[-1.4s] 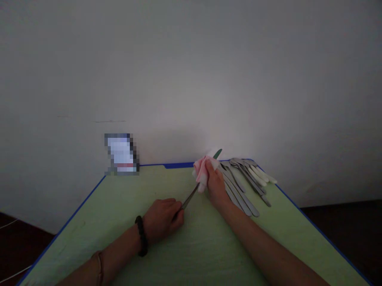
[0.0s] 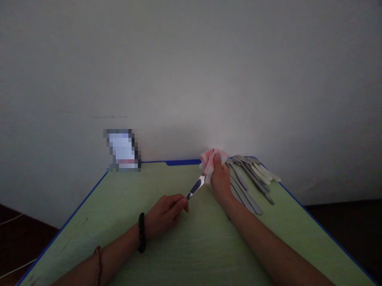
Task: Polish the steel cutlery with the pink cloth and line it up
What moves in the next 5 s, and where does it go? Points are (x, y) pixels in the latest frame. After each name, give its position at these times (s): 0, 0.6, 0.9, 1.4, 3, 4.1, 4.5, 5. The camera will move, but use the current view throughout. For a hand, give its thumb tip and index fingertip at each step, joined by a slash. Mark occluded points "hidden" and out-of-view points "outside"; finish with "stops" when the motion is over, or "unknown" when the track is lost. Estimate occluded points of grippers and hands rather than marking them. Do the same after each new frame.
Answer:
pink and white cloth: (211, 161) (191, 178) (183, 184) (192, 179) (194, 177) (186, 185) (202, 172) (188, 186)
steel table knife: (204, 179) (192, 174) (189, 179) (192, 180) (195, 182) (198, 176) (202, 182) (195, 178)
left hand: (188, 200)/(187, 213) (183, 191)/(182, 205) (184, 193)/(181, 206) (184, 193)/(182, 207) (190, 216)/(189, 218) (188, 199)/(179, 218) (192, 211)/(178, 225) (188, 197)/(185, 210)

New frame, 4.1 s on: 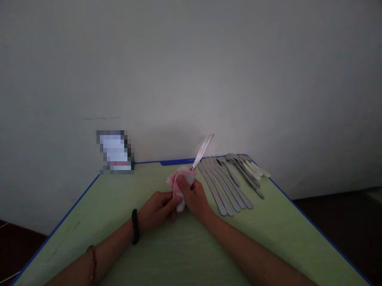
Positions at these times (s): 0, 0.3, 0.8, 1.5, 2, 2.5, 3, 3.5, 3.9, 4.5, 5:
pink and white cloth: (180, 184) (195, 170) (181, 184) (189, 179) (193, 174) (182, 186) (182, 185) (185, 182) (187, 180) (183, 186) (194, 172)
steel table knife: (191, 174) (195, 180) (188, 176) (189, 182) (189, 183) (187, 180) (189, 178) (199, 183) (192, 182) (193, 176) (195, 179)
left hand: (182, 197)/(174, 216) (185, 208)/(173, 223) (181, 195)/(179, 208) (181, 200)/(172, 216) (183, 206)/(168, 216) (179, 202)/(169, 213) (178, 200)/(174, 206) (182, 204)/(176, 210) (182, 206)/(179, 208) (182, 203)/(180, 213) (184, 204)/(171, 220)
right hand: (178, 177)/(178, 189) (202, 159)/(195, 173) (185, 173)/(184, 190) (195, 167)/(193, 184) (197, 165)/(194, 180) (183, 172)/(185, 188) (183, 171)/(185, 186) unknown

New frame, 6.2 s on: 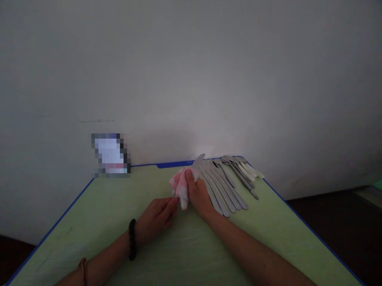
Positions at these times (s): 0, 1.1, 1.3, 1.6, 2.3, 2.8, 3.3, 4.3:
pink and white cloth: (181, 185) (176, 184) (187, 177) (182, 183) (191, 174) (179, 184) (197, 168) (201, 162)
steel table knife: (186, 183) (183, 179) (187, 184) (186, 184) (188, 187) (184, 185) (190, 184) (192, 178)
right hand: (187, 168)/(186, 190) (183, 170)/(181, 190) (192, 165)/(189, 183) (188, 169)/(186, 187) (197, 161)/(195, 178) (185, 169)/(185, 189) (201, 156)/(194, 170) (206, 152)/(193, 163)

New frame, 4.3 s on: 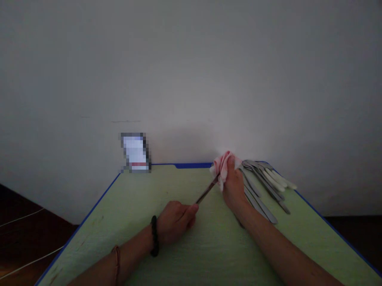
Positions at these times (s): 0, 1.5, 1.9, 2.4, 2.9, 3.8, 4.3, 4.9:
pink and white cloth: (223, 166) hidden (205, 184) (195, 193) (196, 189) (217, 173) (202, 183) (201, 184)
steel table knife: (214, 182) (211, 186) (213, 181) (208, 177) (210, 176) (211, 185) (205, 180) (203, 187)
left hand: (196, 202)/(188, 227) (194, 205)/(189, 215) (196, 205)/(192, 219) (195, 205)/(194, 216) (196, 197)/(190, 210) (199, 207)/(189, 222) (194, 196)/(194, 205) (192, 199)/(188, 207)

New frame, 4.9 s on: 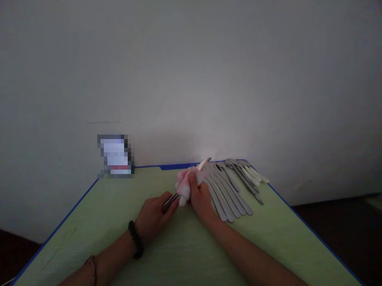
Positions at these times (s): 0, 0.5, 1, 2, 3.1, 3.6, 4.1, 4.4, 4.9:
pink and white cloth: (185, 184) (205, 169) (192, 179) (191, 180) (190, 177) (190, 178) (190, 179) (190, 178) (198, 170)
left hand: (176, 199)/(172, 207) (178, 204)/(170, 216) (177, 203)/(170, 215) (176, 203)/(173, 209) (174, 200)/(172, 208) (177, 200)/(172, 209) (178, 203)/(173, 207) (178, 210)/(175, 209) (178, 211)/(175, 213)
right hand: (192, 171)/(190, 190) (210, 160)/(204, 175) (198, 168)/(194, 186) (196, 170)/(193, 186) (199, 164)/(192, 183) (197, 165)/(191, 182) (195, 169)/(190, 182) (195, 168)/(190, 181) (203, 161)/(200, 177)

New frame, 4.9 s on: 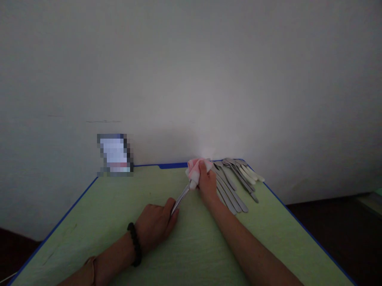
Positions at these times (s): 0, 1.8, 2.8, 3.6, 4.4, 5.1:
pink and white cloth: (196, 170) hidden (180, 183) (198, 173) (210, 161) (181, 184)
steel table knife: (189, 187) (191, 182) (185, 182) (190, 188) (197, 181) (189, 178)
left hand: (175, 210)/(173, 211) (179, 208)/(168, 223) (176, 202)/(171, 211) (178, 206)/(165, 218) (178, 208)/(171, 224) (178, 205)/(171, 220)

